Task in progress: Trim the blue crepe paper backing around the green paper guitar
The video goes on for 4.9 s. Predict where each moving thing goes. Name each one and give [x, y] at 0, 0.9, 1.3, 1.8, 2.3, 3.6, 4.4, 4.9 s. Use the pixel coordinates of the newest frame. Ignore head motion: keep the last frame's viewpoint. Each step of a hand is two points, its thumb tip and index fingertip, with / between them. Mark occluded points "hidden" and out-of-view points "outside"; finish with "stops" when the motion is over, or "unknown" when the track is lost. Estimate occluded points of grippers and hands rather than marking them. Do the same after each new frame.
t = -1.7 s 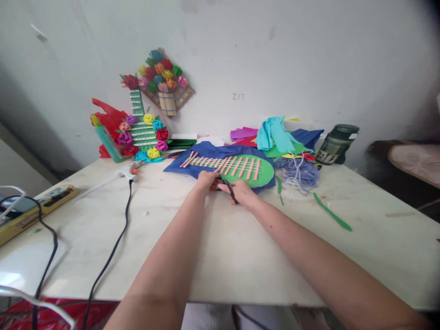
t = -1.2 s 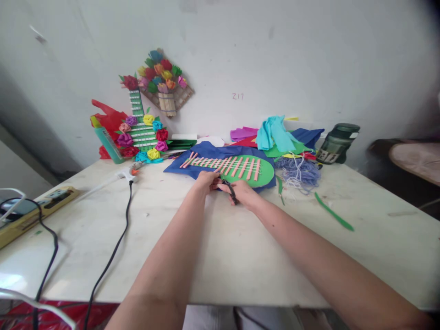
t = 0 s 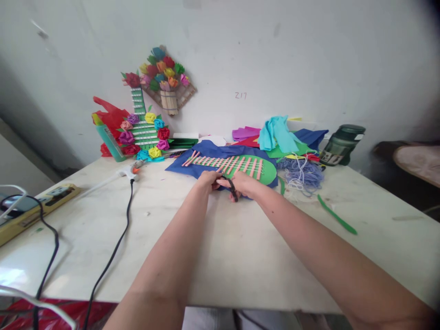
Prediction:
right hand: [213, 177]/[224, 185] [219, 182]/[228, 190] [219, 185]/[227, 191] [217, 179]/[226, 186] stops

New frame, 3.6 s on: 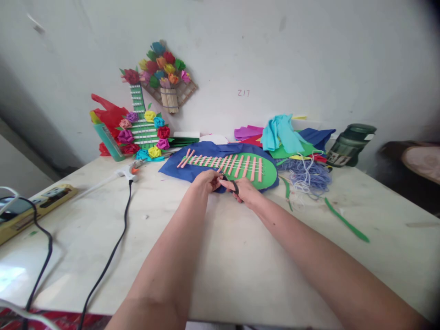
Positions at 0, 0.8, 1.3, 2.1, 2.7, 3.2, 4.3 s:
black-handled scissors: [232, 185] [232, 188] [232, 187] [237, 189] [250, 191] [249, 185] [235, 185]
right hand: [219, 179]/[228, 190] [219, 178]/[225, 189] [221, 180]/[225, 191] [227, 179]/[229, 191] [235, 191]/[247, 200] [235, 179]/[242, 192] [223, 172]/[230, 188]

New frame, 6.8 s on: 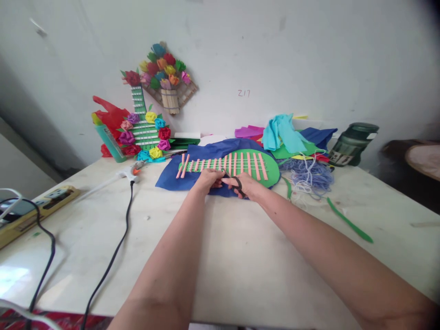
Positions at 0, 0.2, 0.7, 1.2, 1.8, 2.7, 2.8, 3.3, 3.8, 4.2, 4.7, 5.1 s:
black-handled scissors: [235, 185] [234, 185] [235, 185] [233, 185] [234, 185] [231, 186] [231, 186] [246, 189] [256, 189] [251, 189] [244, 189] [242, 190]
left hand: [226, 173]/[225, 175] [227, 173]/[225, 178] [223, 174]/[225, 177] [223, 174]/[225, 177] [223, 175]/[225, 176] [217, 176]/[219, 174] [218, 176]/[220, 174] [224, 174]/[221, 179] [227, 177]/[222, 181] stops
right hand: [221, 178]/[229, 187] [219, 178]/[228, 187] [221, 179]/[230, 187] [220, 179]/[228, 186] [220, 179]/[229, 184] [219, 172]/[224, 187] [222, 173]/[226, 190] [236, 183]/[241, 197] [248, 185]/[252, 196] [241, 184]/[246, 196] [233, 180]/[238, 194] [227, 180]/[235, 194]

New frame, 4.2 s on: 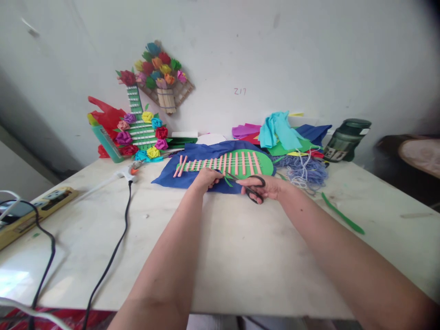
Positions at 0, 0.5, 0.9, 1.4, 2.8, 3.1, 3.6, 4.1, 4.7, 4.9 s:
black-handled scissors: [247, 186] [241, 186] [238, 187] [239, 187] [234, 185] [234, 186] [235, 186] [254, 187] stops
right hand: [237, 181]/[243, 193] [230, 177]/[235, 191] [224, 178]/[233, 191] [227, 177]/[233, 191] [229, 172]/[228, 189] [229, 174]/[228, 190] [232, 171]/[230, 190] [248, 182]/[249, 196] [243, 178]/[249, 191] [242, 181]/[249, 192]

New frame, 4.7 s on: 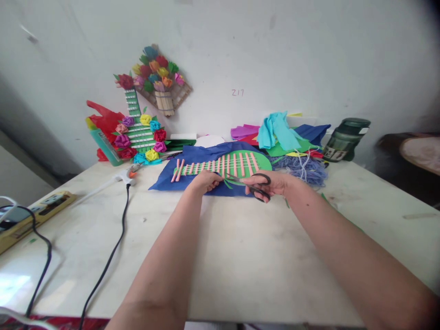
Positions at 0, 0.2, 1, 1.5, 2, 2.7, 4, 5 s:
black-handled scissors: [251, 186] [252, 186] [240, 186] [240, 188] [238, 189] [236, 188] stops
right hand: [240, 180]/[247, 193] [239, 183]/[247, 194] [228, 179]/[235, 192] [225, 182]/[234, 192] [223, 184]/[232, 193] [220, 183]/[230, 192] [220, 182]/[231, 191] [221, 188]/[230, 190]

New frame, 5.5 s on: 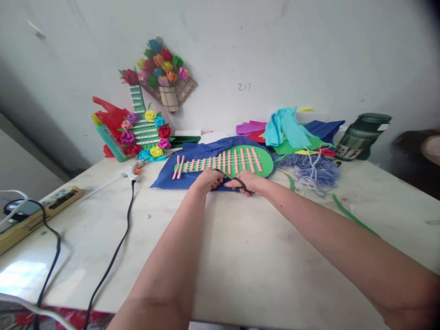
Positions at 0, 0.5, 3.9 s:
black-handled scissors: [237, 184] [237, 185] [401, 127]
left hand: [224, 178]/[221, 178] [222, 178]/[220, 178] [348, 165]/[343, 164]
right hand: [222, 184]/[233, 188] [222, 185]/[233, 188] [375, 139]/[394, 134]

